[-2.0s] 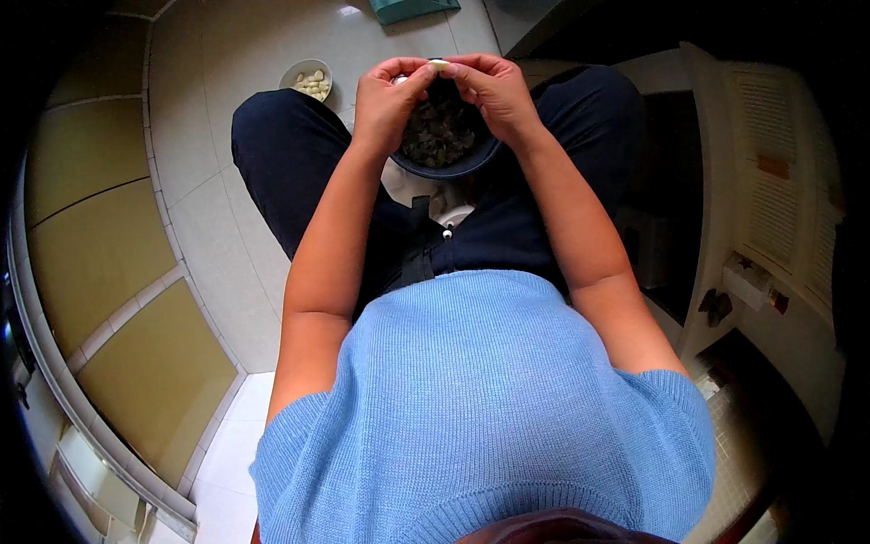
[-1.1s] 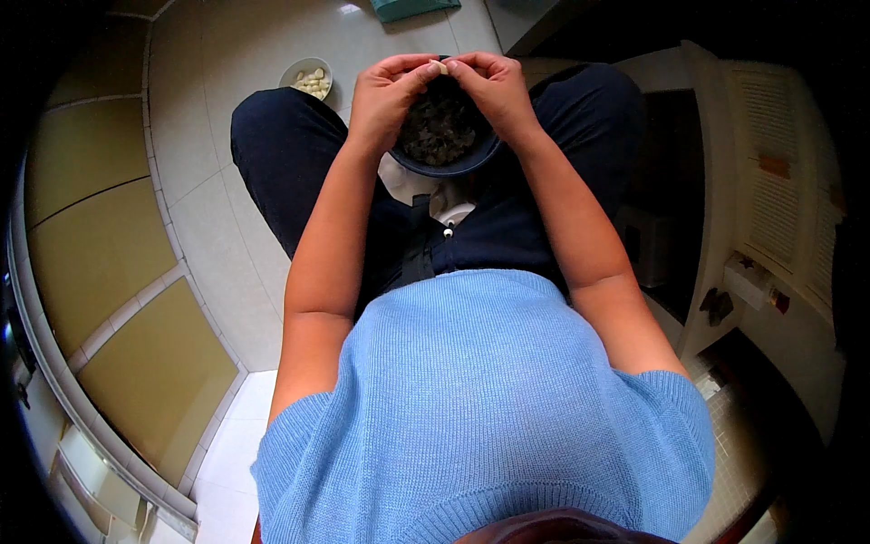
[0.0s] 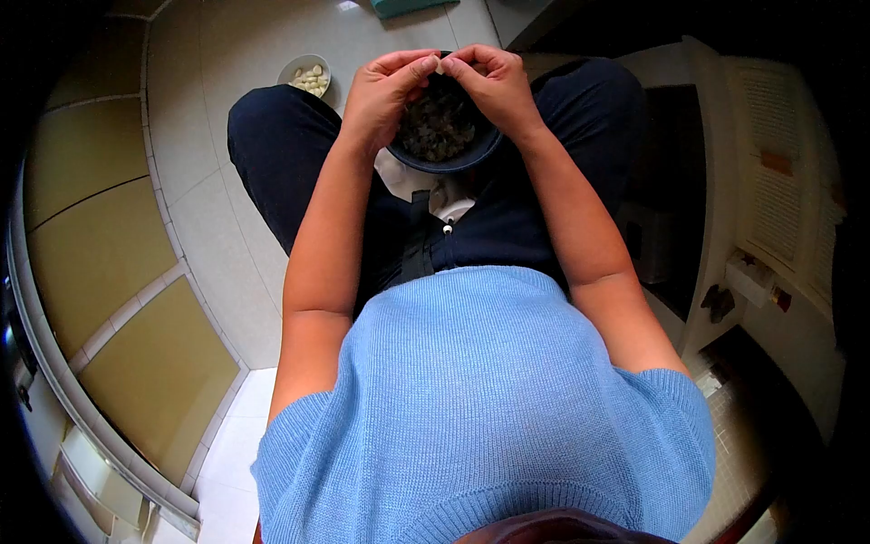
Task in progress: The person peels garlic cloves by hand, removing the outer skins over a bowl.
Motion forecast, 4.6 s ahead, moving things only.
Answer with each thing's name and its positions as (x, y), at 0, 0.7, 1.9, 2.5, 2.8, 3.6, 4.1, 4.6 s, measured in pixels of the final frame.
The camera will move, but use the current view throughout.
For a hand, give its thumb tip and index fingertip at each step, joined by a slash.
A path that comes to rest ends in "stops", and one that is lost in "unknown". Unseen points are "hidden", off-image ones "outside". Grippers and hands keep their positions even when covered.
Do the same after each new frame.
left hand: (433, 60)/(439, 52) (437, 66)/(445, 58) (432, 61)/(431, 60) (427, 69)/(424, 69) (426, 62)/(427, 62) stops

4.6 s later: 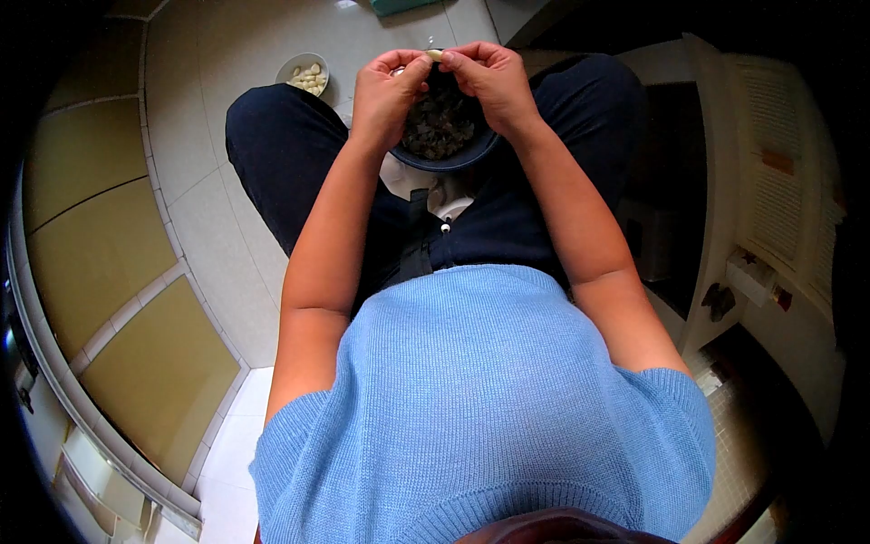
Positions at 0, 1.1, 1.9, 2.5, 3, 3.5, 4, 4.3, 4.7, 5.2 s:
garlic clove: (435, 56) (433, 58) (433, 58) (451, 50) (446, 54) (433, 55) (429, 63) (434, 62) (436, 59) (453, 50)
right hand: (448, 57)/(447, 56) (447, 57)/(442, 56) (445, 57)/(435, 54) (463, 42)/(451, 51) (459, 45)/(450, 53) (443, 62)/(438, 61) (437, 71)/(437, 66) (441, 65)/(433, 61) (444, 63)/(435, 61) (458, 53)/(437, 46)

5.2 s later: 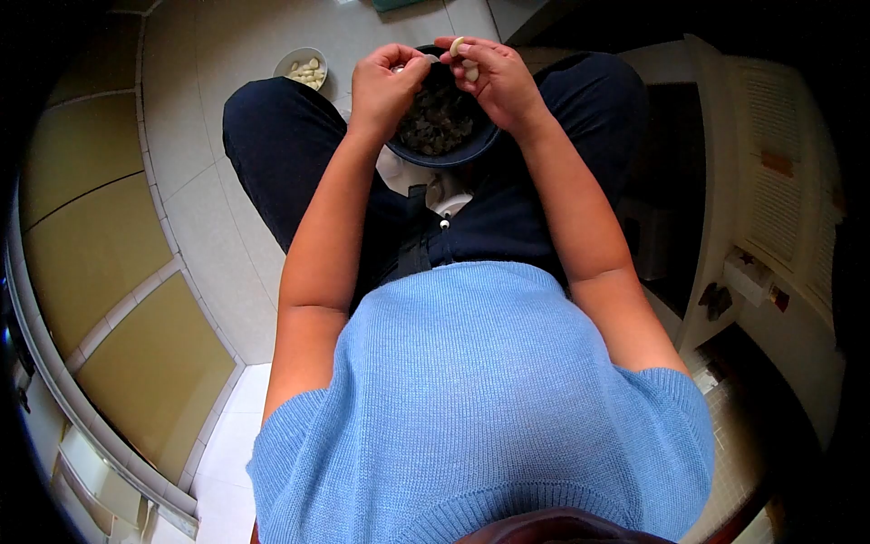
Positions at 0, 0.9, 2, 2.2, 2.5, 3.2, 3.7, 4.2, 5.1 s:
garlic clove: (455, 45) (472, 65) hidden hidden hidden hidden hidden hidden hidden
left hand: (426, 58)/(428, 63) (442, 63)/(437, 60) (444, 65)/(437, 62) (439, 68)/(435, 64) (441, 65)/(437, 58) (429, 57)/(422, 52) (424, 55)/(420, 54) (432, 57)/(425, 55) (439, 66)/(430, 62)
right hand: (461, 48)/(440, 41) (474, 41)/(453, 35) (450, 57)/(433, 49) (446, 61)/(430, 53) (448, 59)/(431, 54) (444, 63)/(428, 50) (458, 50)/(445, 41) (462, 48)/(450, 38) (448, 62)/(435, 55)

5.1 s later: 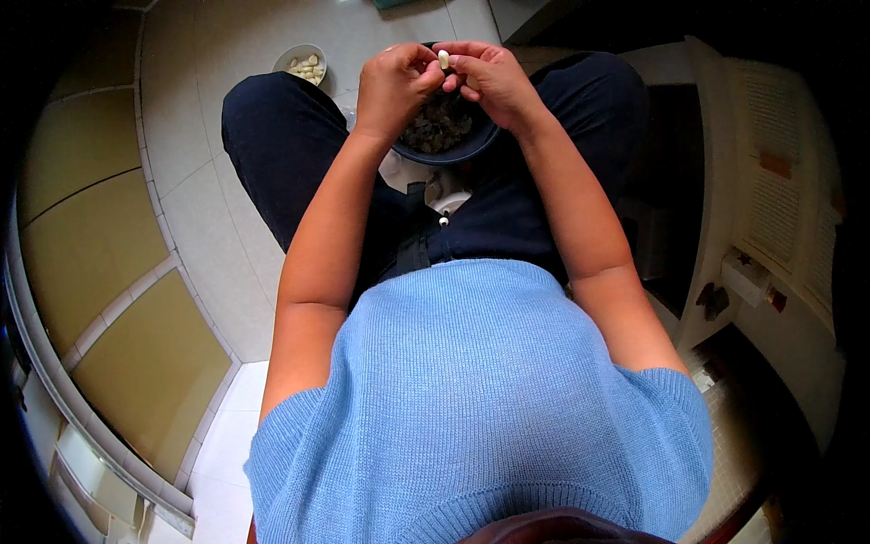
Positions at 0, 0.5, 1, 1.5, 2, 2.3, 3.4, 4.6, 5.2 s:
garlic clove: (443, 58) (444, 56) (444, 56) (444, 57) (441, 64) (438, 64) (458, 41) (444, 53) (445, 51)
left hand: (441, 62)/(431, 58) (439, 60)/(432, 56) (437, 58)/(429, 56) (439, 63)/(434, 58) (440, 67)/(429, 63) (435, 62)/(424, 59) (423, 58)/(417, 57) (426, 53)/(423, 56) (441, 61)/(439, 51)
right hand: (450, 58)/(437, 52) (453, 56)/(439, 48) (452, 57)/(438, 49) (452, 57)/(438, 50) (449, 62)/(436, 56) (447, 63)/(433, 56) (469, 40)/(457, 29) (449, 50)/(438, 44) (453, 50)/(440, 45)

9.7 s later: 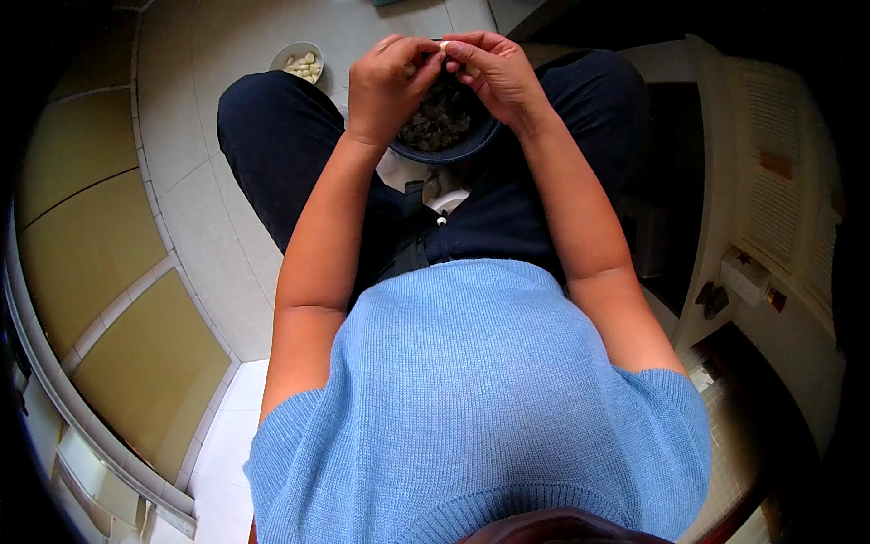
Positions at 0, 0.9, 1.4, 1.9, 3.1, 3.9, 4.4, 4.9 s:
garlic clove: (443, 46) (446, 45) (477, 63) hidden hidden hidden hidden hidden
unpeeled garlic piece: (411, 69) (411, 71) hidden hidden (416, 82) (425, 72) (427, 80) (435, 69)
left hand: (442, 56)/(437, 49) (442, 59)/(437, 51) (439, 61)/(432, 61) (437, 100)/(436, 92) (409, 47)/(435, 43) (410, 56)/(435, 64) (419, 62)/(444, 69) (422, 56)/(448, 57)
right hand: (456, 45)/(447, 41) (460, 42)/(447, 35) (467, 45)/(451, 37) (440, 72)/(425, 71) (414, 86)/(408, 86) (421, 79)/(424, 76) (434, 69)/(424, 68) (445, 54)/(431, 67)

